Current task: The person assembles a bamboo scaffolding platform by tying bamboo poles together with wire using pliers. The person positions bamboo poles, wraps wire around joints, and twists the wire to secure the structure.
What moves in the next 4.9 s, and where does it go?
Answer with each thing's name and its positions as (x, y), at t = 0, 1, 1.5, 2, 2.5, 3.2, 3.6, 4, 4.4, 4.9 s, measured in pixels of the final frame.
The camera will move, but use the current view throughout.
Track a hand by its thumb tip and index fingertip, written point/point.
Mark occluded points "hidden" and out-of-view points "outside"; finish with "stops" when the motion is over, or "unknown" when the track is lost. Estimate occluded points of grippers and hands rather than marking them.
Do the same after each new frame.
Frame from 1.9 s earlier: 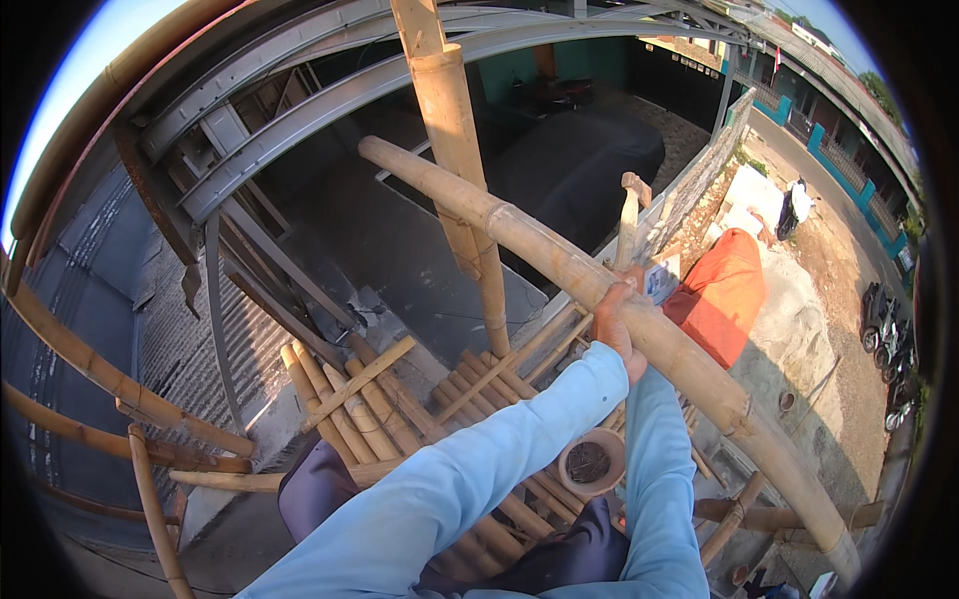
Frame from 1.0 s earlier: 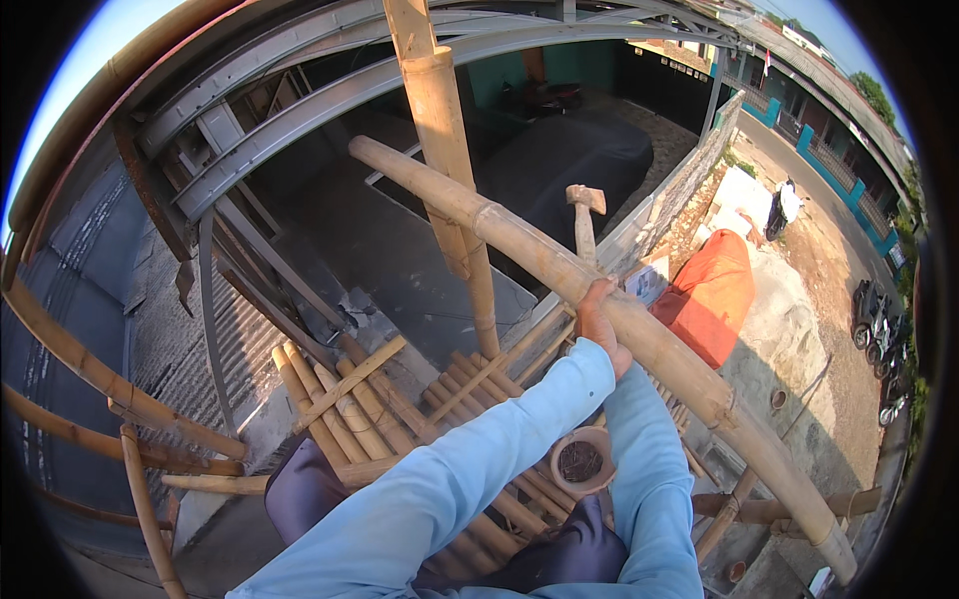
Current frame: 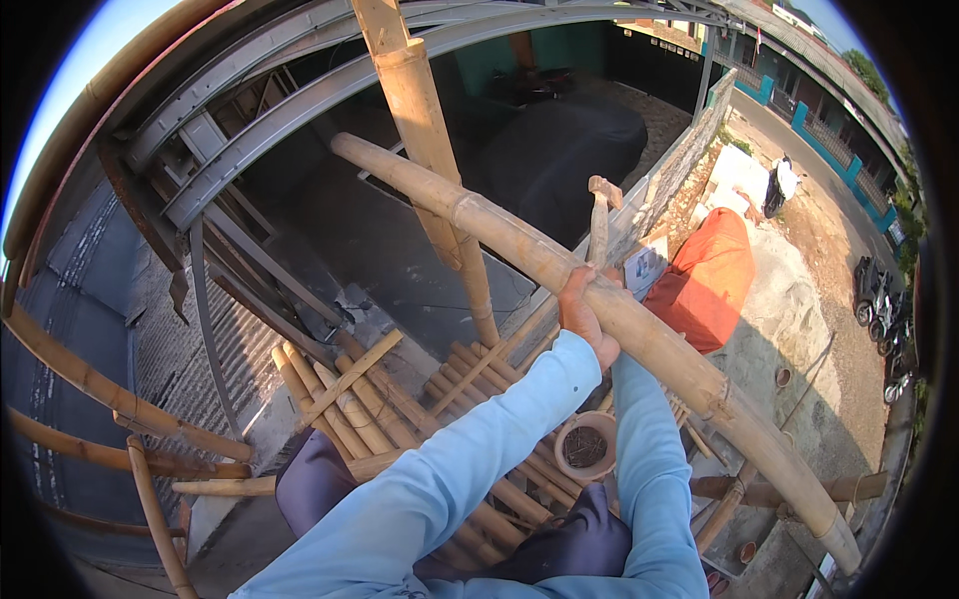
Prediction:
thick bamboo pole: (569, 274) (565, 284) (534, 264) (674, 424) (566, 324) (546, 321) (492, 419) (466, 411) (604, 550) (589, 517)
wooden-handled hatchet: (599, 228) (573, 222) (583, 218) (665, 495) (743, 564) (767, 568) (782, 570) (778, 577) (774, 586) (714, 556)
left hand: (592, 265)/(600, 268) (583, 270)/(593, 276) (556, 259)/(574, 261) (539, 281)/(556, 287) (607, 326)/(618, 337) (676, 450)/(675, 425) (611, 507)/(624, 472) (555, 497)/(587, 470) (441, 528)/(491, 474) (342, 424)/(386, 416)
right hand: (620, 295)/(623, 277) (634, 294)/(629, 277) (647, 288)/(636, 270) (625, 511)/(629, 508) (762, 538)/(755, 523) (769, 473)/(780, 470) (787, 547)/(800, 547) (802, 547)/(802, 530) (803, 566)/(806, 546) (748, 554)/(753, 532)

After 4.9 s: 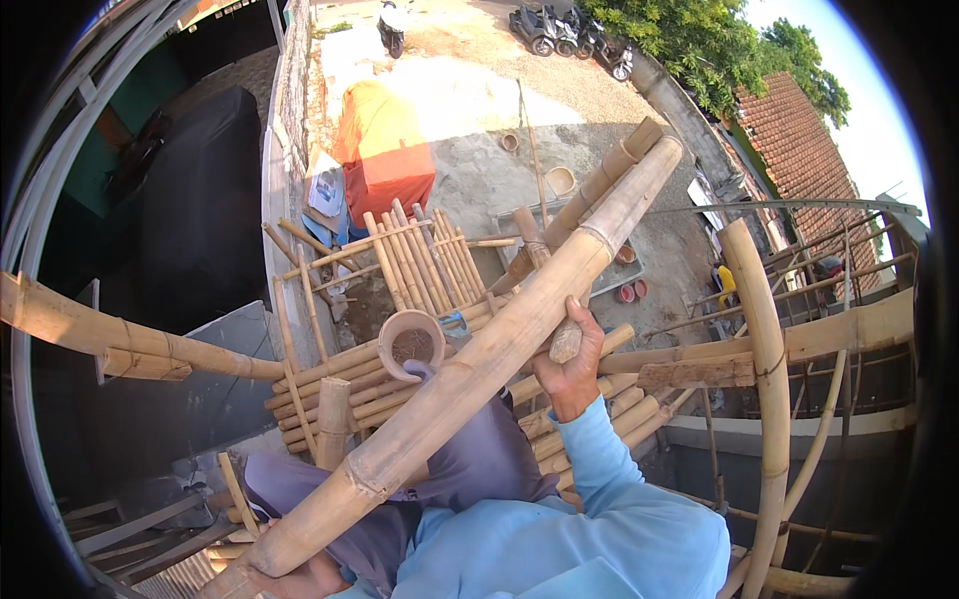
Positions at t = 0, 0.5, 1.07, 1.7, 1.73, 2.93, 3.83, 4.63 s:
thick bamboo pole: (420, 427) (348, 537) (324, 517) (346, 456) (345, 457) (334, 480) (338, 485) (358, 478)
wooden-handled hatchet: (566, 340) (628, 324) (583, 251) hidden hidden (179, 405) (230, 591) outside
left hand: (246, 546)/(257, 509) (277, 589)/(280, 551) (291, 557)/(289, 515) outside/(299, 596) outside (232, 592)/(239, 590) (241, 598)/(250, 598) outside/(263, 598)
right hand: (591, 313)/(579, 294) (600, 293)/(583, 278) (548, 242)/(554, 203) (508, 219)/(525, 193) (502, 220)/(519, 194) (221, 418)/(215, 379) (234, 563)/(208, 567) (226, 582)/(196, 576)

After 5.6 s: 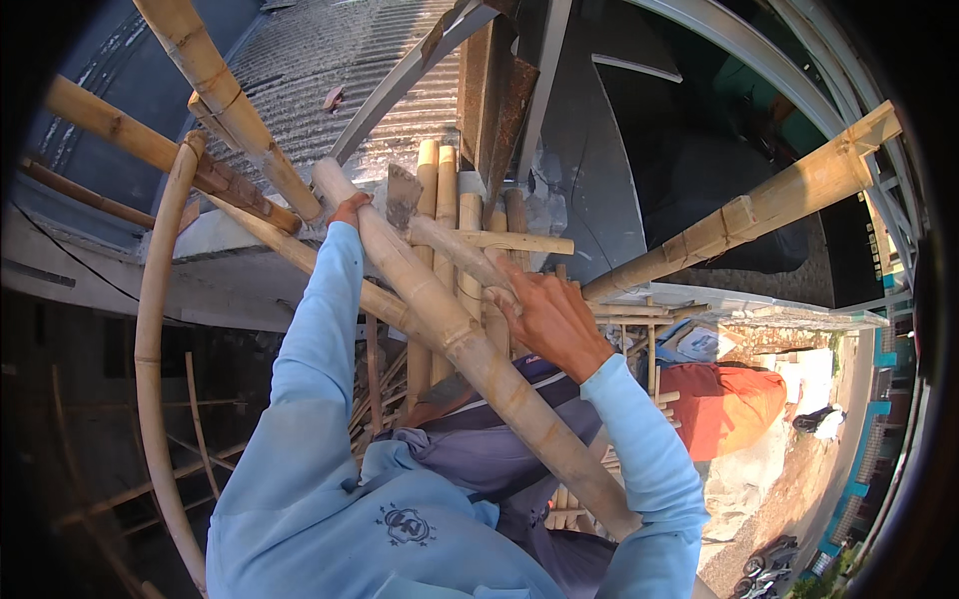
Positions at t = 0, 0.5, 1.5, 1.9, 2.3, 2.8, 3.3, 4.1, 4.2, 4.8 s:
thick bamboo pole: (506, 392) (505, 428) (572, 465) (612, 502) (625, 515) (629, 513) (640, 505) (616, 498) (611, 502) (614, 479)
wooden-handled hatchet: (450, 247) (645, 320) (651, 582) (671, 576) outside outside outside outside (760, 584) (768, 572)
left hand: (372, 188)/(370, 196) (408, 169)/(402, 172) (328, 147)/(304, 145) (657, 547)/(688, 498) (645, 551)/(683, 524) (665, 540)/(699, 517) (662, 524)/(697, 502) (666, 521)/(703, 497) (664, 528)/(702, 504) (669, 507)/(707, 481)
right hand: (500, 299)/(501, 247) (653, 419)/(678, 385) (674, 593)/(676, 578) (692, 577)/(698, 563) (668, 587)/(669, 590) outside outside (753, 598)/outside (731, 592)/(749, 597) (738, 583)/(756, 586)

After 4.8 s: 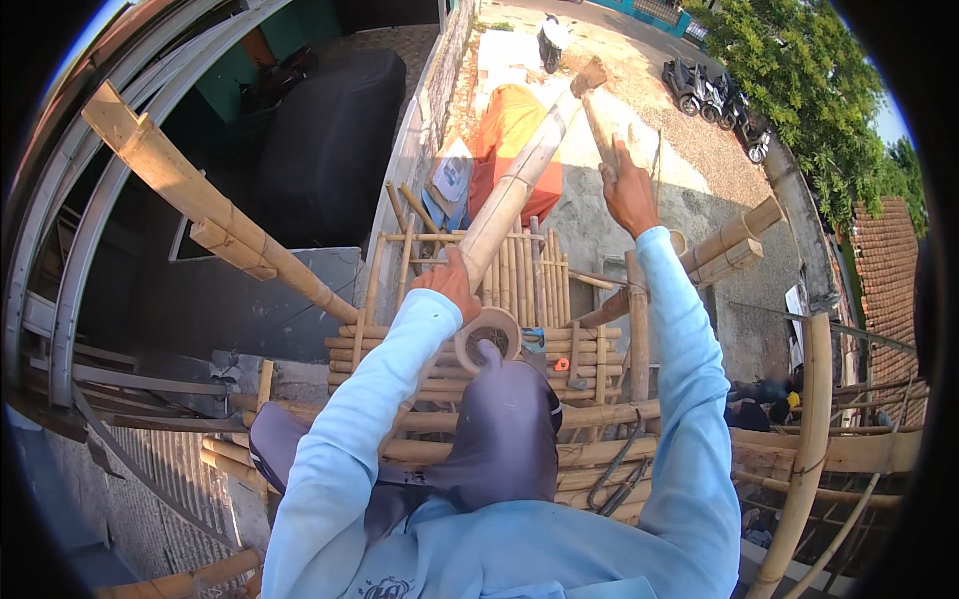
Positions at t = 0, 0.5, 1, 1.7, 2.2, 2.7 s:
thick bamboo pole: (420, 374) (413, 364) (343, 467) (358, 482) (261, 455) (156, 371)
wooden-handled hatchet: (598, 123) (596, 187) (504, 200) (534, 121) (497, 82) (250, 183)
left hand: (470, 299)/(448, 251) (470, 297)/(447, 262) (450, 291)/(426, 263) (390, 394)/(353, 355) (264, 442)/(235, 394) (181, 538)/(149, 503)
right hand: (608, 167)/(620, 135) (558, 209)/(565, 212) (482, 197)/(487, 172) (500, 127)/(509, 113) (475, 81)/(488, 65) (225, 167)/(223, 167)

